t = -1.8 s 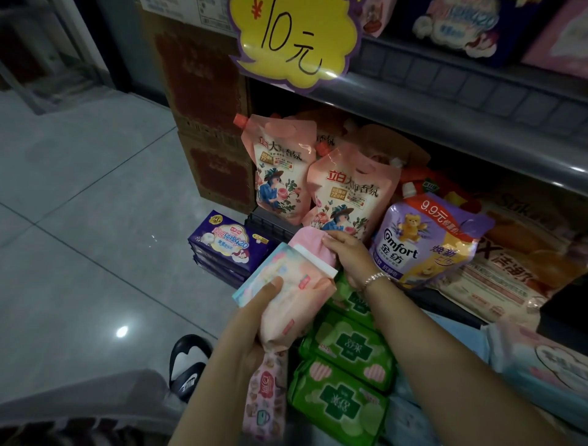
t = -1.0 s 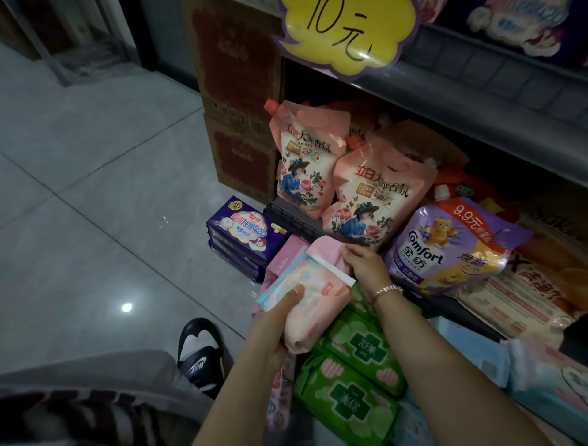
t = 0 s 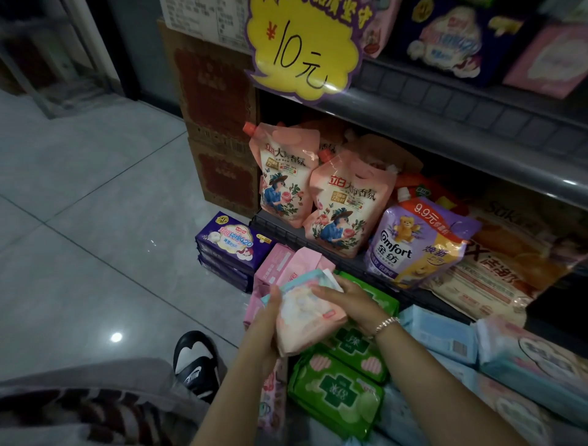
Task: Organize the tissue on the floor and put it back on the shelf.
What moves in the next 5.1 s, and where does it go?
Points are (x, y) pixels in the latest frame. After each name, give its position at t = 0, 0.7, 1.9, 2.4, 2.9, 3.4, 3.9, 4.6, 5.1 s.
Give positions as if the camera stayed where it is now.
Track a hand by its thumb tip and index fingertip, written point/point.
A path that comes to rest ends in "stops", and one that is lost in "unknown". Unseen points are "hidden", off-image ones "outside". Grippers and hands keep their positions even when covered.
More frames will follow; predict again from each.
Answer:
peach and teal tissue pack: (306, 313) (338, 267) outside outside outside outside outside outside outside
long light pink tissue pack: (305, 265) (295, 295) (296, 285) stops
left hand: (277, 283)/(299, 297) (287, 300)/(273, 303) (577, 376)/(587, 399) outside/(552, 434) outside outside/(506, 435) outside/(516, 423) (549, 442)/(487, 389) outside
right hand: (310, 289)/(312, 283) (345, 247)/(351, 250) outside outside outside outside outside outside outside

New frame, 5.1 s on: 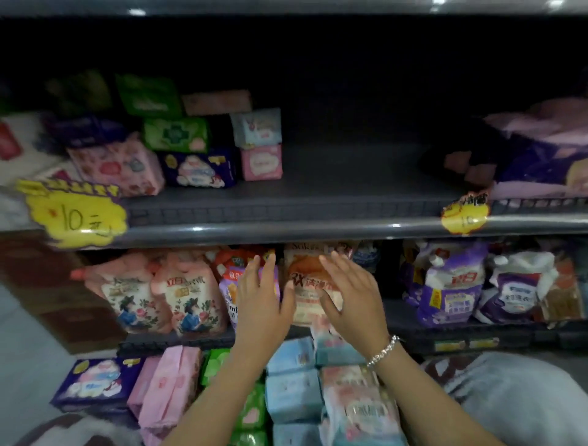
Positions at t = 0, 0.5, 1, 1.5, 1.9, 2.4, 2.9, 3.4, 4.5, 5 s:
light blue tissue pack: (256, 128) (256, 128) (259, 127) (283, 133) (306, 126) (267, 146) (208, 290) (220, 330) (265, 381) (266, 419)
small pink tissue pack with cloud label: (262, 163) (262, 163) (268, 164) (286, 174) (307, 179) (272, 218) (239, 348) (241, 392) (328, 380) (337, 369)
left hand: (291, 281)/(270, 253) (249, 164)/(234, 145) (255, 135)/(238, 127) (272, 135)/(264, 132) (294, 129)/(288, 130) (240, 145)/(234, 145) (193, 312)/(187, 312) (202, 356)/(207, 355) (255, 362)/(258, 382) (258, 437)/(244, 408)
right hand: (321, 289)/(322, 261) (272, 177)/(279, 157) (267, 146)/(286, 126) (290, 141)/(298, 134) (322, 138)/(327, 138) (290, 158)/(302, 159) (225, 355)/(247, 281) (229, 400)/(242, 358) (334, 359)/(344, 352) (346, 350)/(353, 347)

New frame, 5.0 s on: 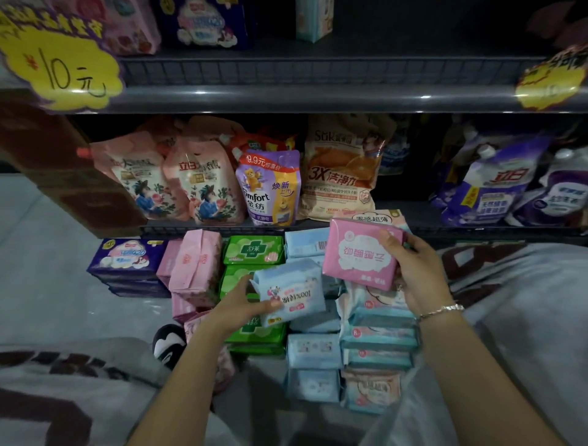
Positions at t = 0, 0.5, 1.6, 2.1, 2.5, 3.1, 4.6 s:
light blue tissue pack: (289, 292) (310, 310) (319, 306) (322, 305) (324, 305) (320, 307) (301, 312)
small pink tissue pack with cloud label: (362, 254) (362, 258) (361, 262) (366, 263) (367, 264) (362, 266) (252, 256)
left hand: (282, 305)/(268, 282) (303, 322)/(288, 291) (293, 300)/(290, 288) (296, 296)/(293, 297) (297, 295)/(299, 295) (289, 296)/(288, 297) (237, 228)/(239, 236)
right hand: (379, 231)/(384, 231) (379, 235)/(384, 234) (380, 242)/(382, 240) (386, 246)/(385, 244) (388, 245)/(389, 247) (381, 249)/(383, 249) (259, 228)/(264, 227)

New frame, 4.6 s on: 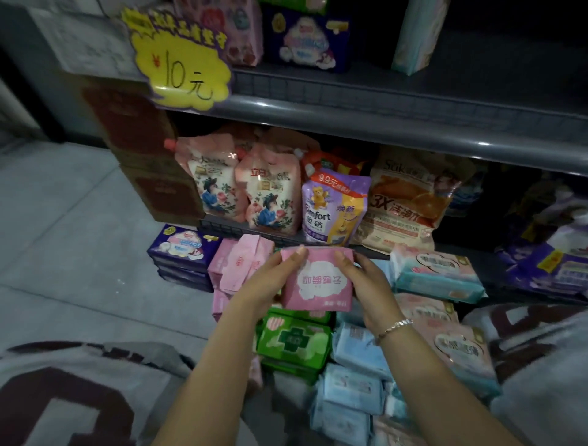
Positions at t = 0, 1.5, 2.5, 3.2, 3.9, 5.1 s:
small pink tissue pack with cloud label: (317, 279) (199, 329) (207, 329) hidden hidden hidden
purple tissue pack: (308, 41) (308, 41) (308, 41) (308, 41) (309, 39) (373, 59)
left hand: (312, 248)/(304, 253) (184, 335)/(172, 344) (197, 318)/(174, 332) (249, 163)/(246, 155) outside outside
right hand: (332, 252)/(333, 251) (241, 265)/(233, 263) (239, 267)/(235, 265) (288, 168)/(289, 151) (328, 20)/outside (402, 4)/outside

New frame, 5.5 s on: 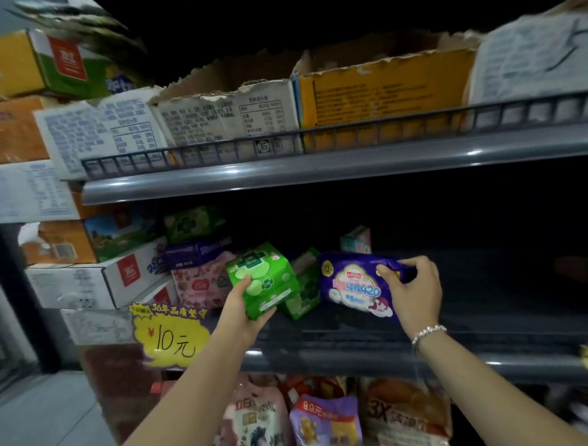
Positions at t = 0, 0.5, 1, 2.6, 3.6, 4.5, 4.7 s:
green tissue pack: (263, 280) (266, 355) outside outside outside outside outside
purple tissue pack: (362, 286) (380, 383) outside outside outside outside outside
left hand: (256, 277)/(258, 280) (228, 362)/(243, 355) outside outside outside outside outside
right hand: (381, 267)/(398, 267) (407, 344)/(428, 349) outside outside outside outside outside

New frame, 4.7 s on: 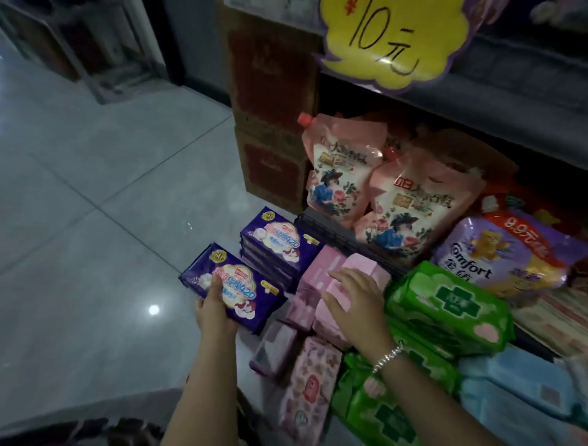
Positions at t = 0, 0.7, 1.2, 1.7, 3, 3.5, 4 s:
purple tissue pack: (231, 287) (256, 288) (238, 289) stops
left hand: (223, 276)/(219, 281) (251, 287)/(243, 290) (283, 246)/(266, 235) (501, 88)/(459, 60) outside outside unknown
right hand: (323, 290)/(327, 277) (317, 300)/(320, 286) (343, 283)/(351, 251) (570, 128)/(567, 94) outside outside unknown

